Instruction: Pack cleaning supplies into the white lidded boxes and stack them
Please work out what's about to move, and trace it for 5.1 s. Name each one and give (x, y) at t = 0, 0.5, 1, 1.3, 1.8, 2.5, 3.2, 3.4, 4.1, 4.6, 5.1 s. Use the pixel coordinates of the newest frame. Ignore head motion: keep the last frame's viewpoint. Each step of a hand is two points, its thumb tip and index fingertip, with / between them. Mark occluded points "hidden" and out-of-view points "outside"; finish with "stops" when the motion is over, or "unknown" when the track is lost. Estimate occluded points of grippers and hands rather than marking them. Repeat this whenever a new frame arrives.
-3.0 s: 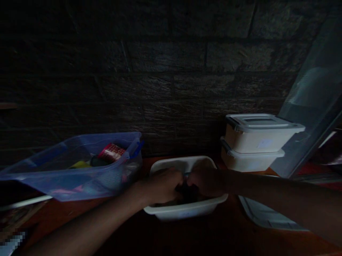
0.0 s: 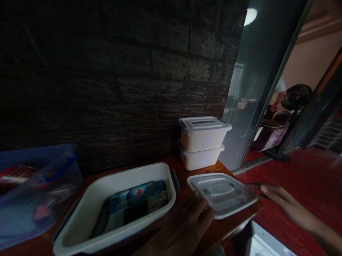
white plastic storage box: (122, 212) (122, 212) (122, 212) (122, 212) (122, 212) (122, 212) (122, 212) (122, 212) (122, 212) (117, 236) (114, 236)
grey box lid with handle: (222, 193) (215, 167) (152, 172) (140, 180) (136, 191) (135, 197) (134, 200) (134, 200) (133, 199) stops
left hand: (207, 221)/(212, 218) (157, 149)/(164, 151) (84, 177)/(100, 161) (78, 184)/(90, 183) (85, 194)/(83, 209) (88, 198)/(95, 193) (105, 234)/(116, 181) (105, 237)/(115, 182) (66, 208)/(75, 200) (78, 217)/(84, 227) (87, 210)/(90, 214)

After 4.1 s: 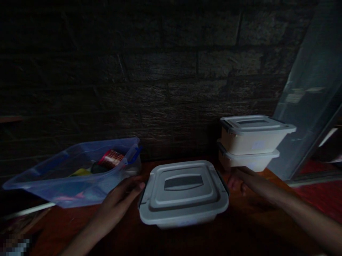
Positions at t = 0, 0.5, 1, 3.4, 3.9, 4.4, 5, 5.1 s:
left hand: (144, 183)/(145, 178) (152, 192)/(152, 200) (157, 189)/(154, 192) unknown
right hand: (229, 167)/(227, 181) (220, 182)/(224, 200) (215, 182)/(224, 198) (222, 180)/(214, 180) (221, 181)/(217, 183) (215, 170)/(219, 189) (217, 170)/(219, 186) (221, 171)/(221, 188)

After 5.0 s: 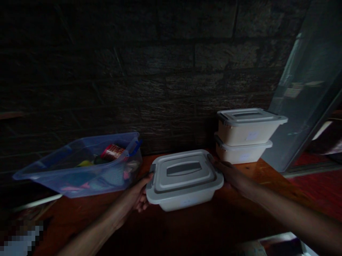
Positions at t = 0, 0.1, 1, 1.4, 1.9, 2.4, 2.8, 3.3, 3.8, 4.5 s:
white plastic storage box: (185, 196) (186, 196) (196, 201) (236, 207) (278, 199) (279, 193) stops
grey box lid with handle: (184, 172) (184, 173) (194, 177) (231, 180) (270, 172) (274, 169) stops
left hand: (154, 175)/(156, 190) (150, 175)/(157, 186) (172, 211)/(173, 196) (212, 215)/(208, 195) (253, 200)/(244, 183) (256, 198)/(243, 179) (258, 199)/(244, 180) (253, 209)/(236, 183) (238, 203)/(230, 184) (237, 132)/(219, 114)
right hand: (213, 160)/(214, 174) (217, 160)/(216, 176) (237, 190)/(226, 178) (285, 197)/(264, 185) (326, 187)/(298, 182) (331, 187)/(302, 179) (332, 187)/(298, 179) outside/(310, 169) (333, 165)/(313, 164) (295, 111)/(287, 109)

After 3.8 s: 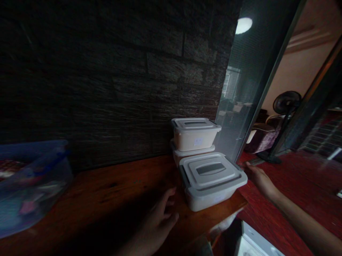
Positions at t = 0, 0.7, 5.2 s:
white plastic storage box: (195, 138) (195, 138) (114, 189)
grey box lid with handle: (195, 124) (195, 124) (114, 164)
left hand: (178, 212)/(176, 192) (185, 140)/(171, 123) (69, 190)/(66, 174)
right hand: (246, 163)/(238, 164) (226, 123)/(222, 122) (143, 170)/(156, 154)

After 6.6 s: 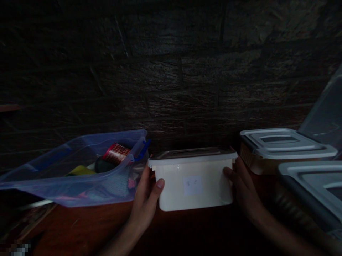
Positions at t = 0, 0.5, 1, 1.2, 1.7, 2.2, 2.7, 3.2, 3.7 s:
white plastic storage box: (194, 183) (194, 184) (194, 186) (193, 187) (193, 196) (196, 205) (195, 210) (192, 211) (192, 213)
grey box lid with handle: (192, 154) (193, 155) (193, 156) (191, 157) (190, 167) (193, 177) (192, 182) (191, 183) (190, 185)
left hand: (162, 177)/(154, 160) (162, 178)/(153, 160) (145, 176)/(152, 160) (139, 173)/(150, 160) (153, 170)/(156, 170) (157, 174)/(159, 168) (158, 176)/(161, 165) (154, 177)/(158, 167) (154, 178)/(160, 168)
right hand: (227, 168)/(232, 149) (228, 168)/(233, 148) (238, 166)/(233, 149) (242, 166)/(233, 149) (245, 162)/(228, 151) (235, 161)/(224, 157) (224, 165)/(220, 161) stops

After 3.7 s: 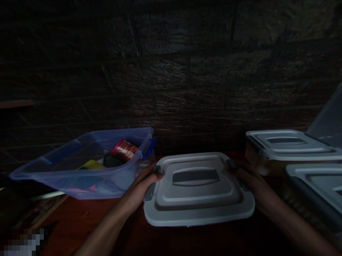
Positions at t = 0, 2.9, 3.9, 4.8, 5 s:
white plastic storage box: (198, 209) (207, 211) stops
grey box lid with handle: (197, 182) (194, 179) (198, 173) outside outside
left hand: (162, 174)/(167, 165) (150, 169)/(156, 163) (141, 165)/(150, 156) (248, 133)/(234, 126) (309, 153)/(301, 145)
right hand: (230, 167)/(226, 162) (244, 161)/(231, 157) (252, 157)/(238, 146) outside outside

